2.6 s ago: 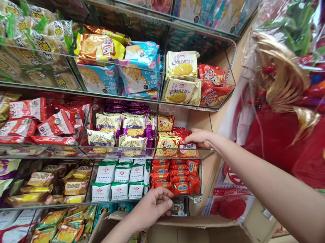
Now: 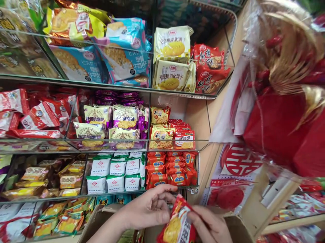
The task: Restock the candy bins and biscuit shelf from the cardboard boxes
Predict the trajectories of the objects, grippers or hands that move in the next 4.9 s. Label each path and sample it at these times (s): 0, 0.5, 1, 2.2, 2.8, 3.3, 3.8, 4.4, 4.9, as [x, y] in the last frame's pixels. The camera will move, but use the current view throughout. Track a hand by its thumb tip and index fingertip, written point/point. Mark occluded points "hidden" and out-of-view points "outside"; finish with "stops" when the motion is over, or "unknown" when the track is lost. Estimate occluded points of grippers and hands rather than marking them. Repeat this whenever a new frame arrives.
red walnut biscuit packet: [178, 225] [172, 210] [175, 210] [183, 136] [191, 139] stops
yellow biscuit packet: hidden hidden hidden hidden outside outside [181, 226] [179, 222] [194, 188]
left hand: [172, 226]/[179, 194] [175, 214]/[171, 203] [163, 185]/[165, 196] [170, 198]/[172, 200] [176, 201]/[177, 201] [178, 201]/[178, 201] [179, 205]/[174, 215] [171, 192]/[176, 186] [162, 181]/[166, 177]

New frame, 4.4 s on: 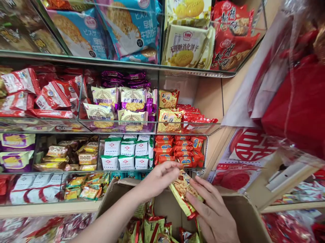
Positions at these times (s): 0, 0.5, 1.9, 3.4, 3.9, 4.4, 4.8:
yellow biscuit packet: [185, 194] [202, 165] [169, 98] stops
red walnut biscuit packet: hidden hidden hidden hidden [187, 195] [192, 192] [209, 178]
left hand: [179, 169]/[183, 165] [169, 160]/[173, 157] [180, 174]/[181, 173] [183, 176]/[181, 175] [192, 212]/[194, 177] [197, 191]/[194, 185] [197, 168]/[199, 163]
right hand: [200, 208]/[187, 197] [207, 176]/[211, 158] [182, 139]/[178, 137] [191, 239]/[183, 242] [199, 203]/[195, 198] [207, 177]/[201, 183] [217, 182]/[216, 173]

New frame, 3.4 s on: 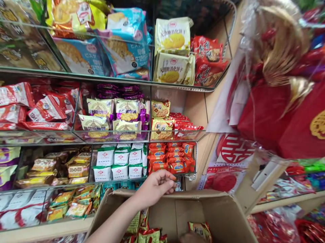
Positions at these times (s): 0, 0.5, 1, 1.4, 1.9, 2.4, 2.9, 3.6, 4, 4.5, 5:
red walnut biscuit packet: hidden [180, 199] [185, 196] [198, 181] [209, 117] [186, 126] [186, 125] [190, 128] stops
red walnut biscuit packet: hidden hidden hidden hidden hidden hidden hidden hidden outside [188, 236] [188, 212]
left hand: [176, 182]/[175, 181] [184, 214]/[186, 181] [189, 194]/[187, 189] [187, 172]/[189, 167] [179, 123]/[178, 123] [176, 119]/[176, 121] [181, 121]/[178, 125] [204, 190]/[211, 186] [167, 227]/[172, 226] [171, 239]/[176, 224] [182, 206]/[179, 186]
right hand: outside [191, 206]/[188, 202] [197, 181]/[193, 187] [205, 184]/[205, 176] [218, 115]/[212, 108] [188, 120]/[183, 120] [193, 122]/[191, 121] outside outside/[193, 242] [194, 242]/outside [208, 237]/[196, 231]

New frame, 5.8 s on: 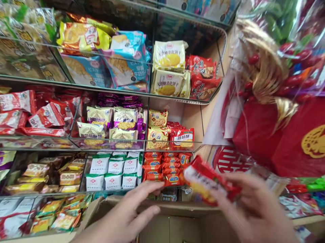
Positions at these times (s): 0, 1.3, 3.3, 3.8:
left hand: [154, 209]/[161, 186] [129, 197]/[138, 194] [141, 199]/[144, 192] [175, 195]/[176, 205]
right hand: [213, 193]/[216, 178] [172, 119]/[175, 119] outside [192, 199]/[190, 200]

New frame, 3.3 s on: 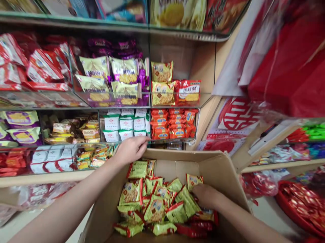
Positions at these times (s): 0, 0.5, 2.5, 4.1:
left hand: [148, 144]/[150, 140] [177, 135]/[178, 144] [151, 140]/[154, 144] [155, 142]/[157, 145]
right hand: [198, 200]/[195, 196] [192, 136]/[191, 139] [177, 70]/[181, 69] [195, 194]/[186, 189]

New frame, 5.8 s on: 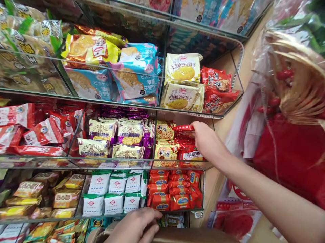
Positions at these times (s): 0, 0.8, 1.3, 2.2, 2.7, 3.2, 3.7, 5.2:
yellow biscuit packet: hidden hidden hidden hidden hidden hidden outside [197, 224]

